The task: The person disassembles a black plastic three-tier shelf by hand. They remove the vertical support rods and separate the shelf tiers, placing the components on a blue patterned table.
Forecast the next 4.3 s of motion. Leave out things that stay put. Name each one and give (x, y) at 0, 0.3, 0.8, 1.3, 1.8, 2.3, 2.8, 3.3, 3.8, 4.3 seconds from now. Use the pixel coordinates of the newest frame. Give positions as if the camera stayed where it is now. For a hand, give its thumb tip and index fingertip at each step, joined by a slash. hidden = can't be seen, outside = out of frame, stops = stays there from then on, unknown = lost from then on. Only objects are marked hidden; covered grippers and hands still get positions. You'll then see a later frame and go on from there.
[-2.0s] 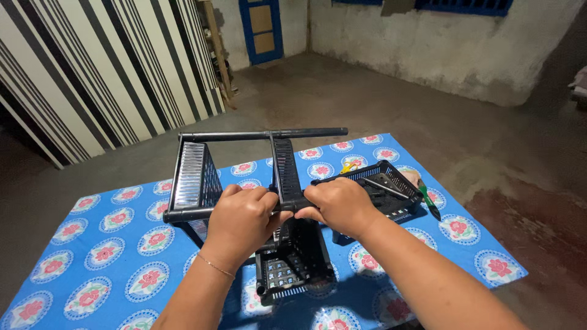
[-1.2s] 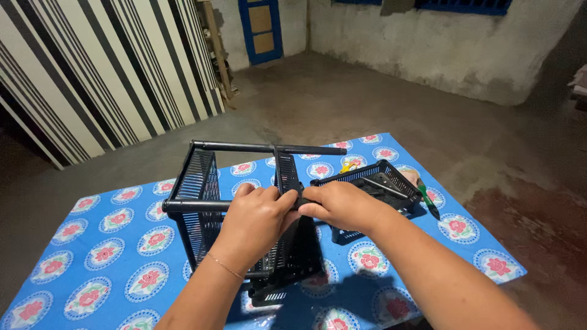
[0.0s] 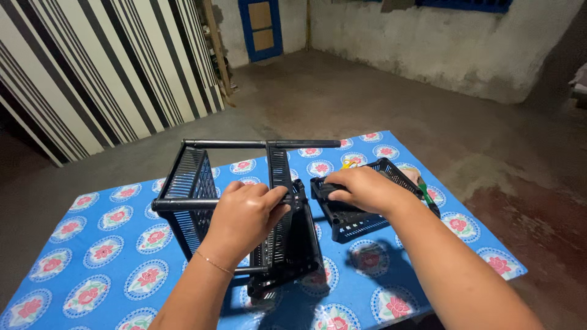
black plastic shelf frame (end tier with rods): (202, 192) (204, 189) (201, 185) (212, 176) (214, 190) (229, 199) (234, 194) stops
black perforated shelf basket: (280, 197) (284, 198) (287, 190) (296, 185) (294, 187) (294, 188) (299, 193) stops
black support rod: (307, 144) (312, 145) (311, 138) (325, 134) (324, 157) (324, 199) (325, 220) stops
left hand: (286, 206)/(281, 196) (285, 213)/(284, 196) (289, 219)/(289, 200) (291, 234)/(294, 212) (290, 243)/(294, 216) (293, 231)/(292, 214) (297, 230)/(301, 211) stops
right hand: (331, 196)/(327, 182) (350, 191)/(345, 175) (334, 160)/(335, 137) (326, 140)/(339, 136) (322, 165)/(337, 155) (321, 209)/(335, 196) (309, 227)/(327, 224) (310, 230)/(328, 222) (310, 229)/(328, 225) (310, 231)/(330, 227)

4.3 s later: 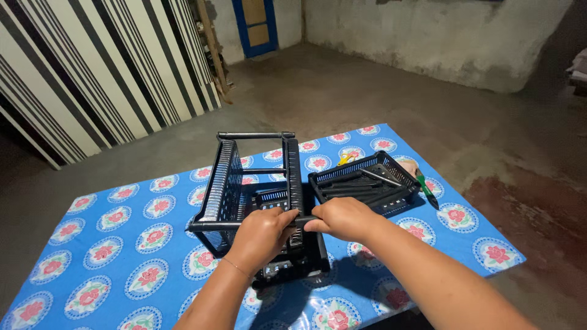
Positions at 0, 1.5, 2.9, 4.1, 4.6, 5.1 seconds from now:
black plastic shelf frame (end tier with rods): (227, 191) (227, 192) (229, 187) (212, 189) (226, 180) (206, 182)
black perforated shelf basket: (293, 191) (293, 191) (303, 179) (298, 195) (308, 207) (312, 206)
black support rod: (321, 218) (339, 191) hidden hidden hidden hidden
left hand: (293, 230)/(296, 213) (293, 238)/(296, 219) (295, 256)/(307, 239) (282, 206)/(279, 178) (300, 207)/(287, 202) (281, 199)/(265, 195)
right hand: (306, 229)/(326, 224) (324, 207)/(320, 178) (303, 218)/(304, 199) (307, 206)/(312, 170) (308, 214)/(306, 199) (314, 206)/(315, 199)

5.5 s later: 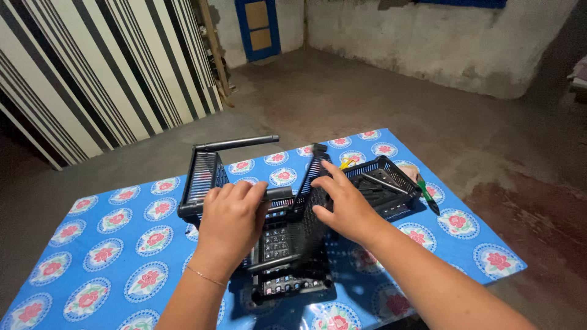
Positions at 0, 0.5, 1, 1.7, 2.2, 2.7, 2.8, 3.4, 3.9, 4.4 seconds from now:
black plastic shelf frame (end tier with rods): (206, 182) (181, 197) (133, 196) (101, 202) (109, 201) (136, 181) (150, 174) (230, 199) (255, 195) (260, 162)
black perforated shelf basket: (312, 206) (303, 208) (300, 203) (279, 218) (275, 229) (284, 231) stops
left hand: (268, 204)/(263, 188) (242, 193)/(238, 184) (202, 185)/(195, 172) (181, 189)/(172, 175) (193, 193)/(184, 179) (207, 187)/(203, 166) (211, 182)/(206, 162) (244, 170)/(239, 151) (246, 184)/(237, 158) (271, 211)/(252, 178)
right hand: (314, 210)/(313, 187) (337, 216)/(320, 203) (322, 200)/(327, 187) (312, 250)/(312, 234) (318, 263)/(298, 246) (318, 260)/(309, 239) (310, 248)/(304, 221) (316, 235)/(318, 224) (318, 227)/(320, 218) (319, 207)/(317, 207)

